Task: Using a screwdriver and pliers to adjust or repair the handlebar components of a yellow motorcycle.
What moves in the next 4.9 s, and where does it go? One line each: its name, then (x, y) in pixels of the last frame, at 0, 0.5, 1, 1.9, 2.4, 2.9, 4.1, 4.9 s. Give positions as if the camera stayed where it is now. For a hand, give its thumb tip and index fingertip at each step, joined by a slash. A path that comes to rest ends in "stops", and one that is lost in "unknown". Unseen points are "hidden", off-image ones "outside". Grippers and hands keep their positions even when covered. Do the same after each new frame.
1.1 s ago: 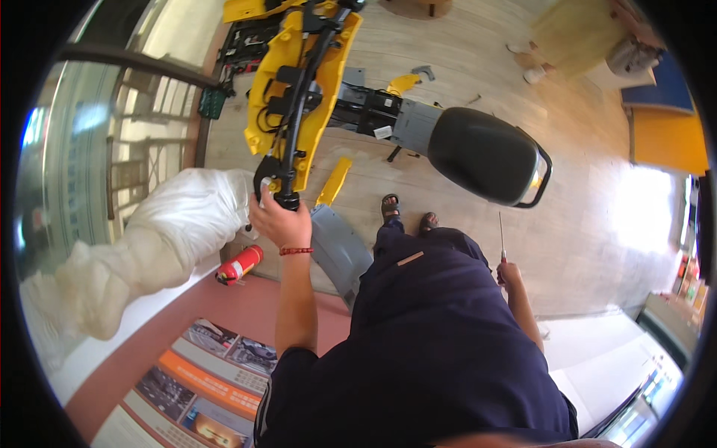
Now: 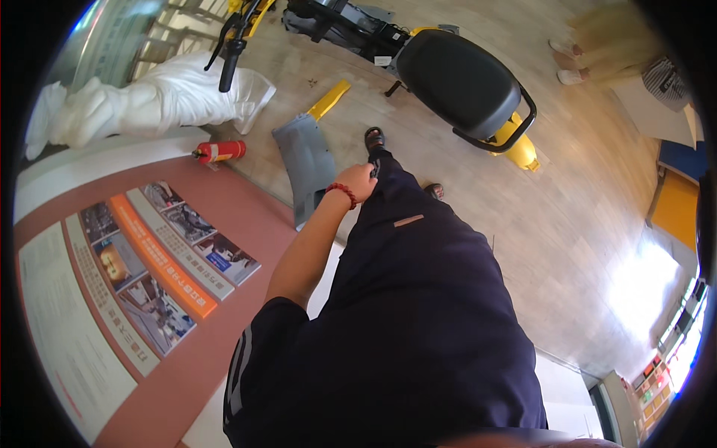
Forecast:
long thin screwdriver: (493, 245) (498, 245) (503, 245) (485, 284) (543, 292) (579, 266) (581, 232) (574, 215)
yellow motorcycle: (381, 50) (381, 50) (381, 50) (381, 50) (426, 36) (434, 32) (464, 4) (464, 4)
black motorcycle seat: (459, 82) (459, 82) (459, 82) (459, 82) (456, 81) (444, 86) (450, 88) (375, 44)
left hand: (373, 181)/(371, 171) (350, 240)/(343, 241) (363, 225)/(357, 222) (473, 140)/(469, 127) (494, 139)/(487, 144) (484, 142)/(475, 144) (401, 96)/(413, 99) (338, 69)/(355, 71)

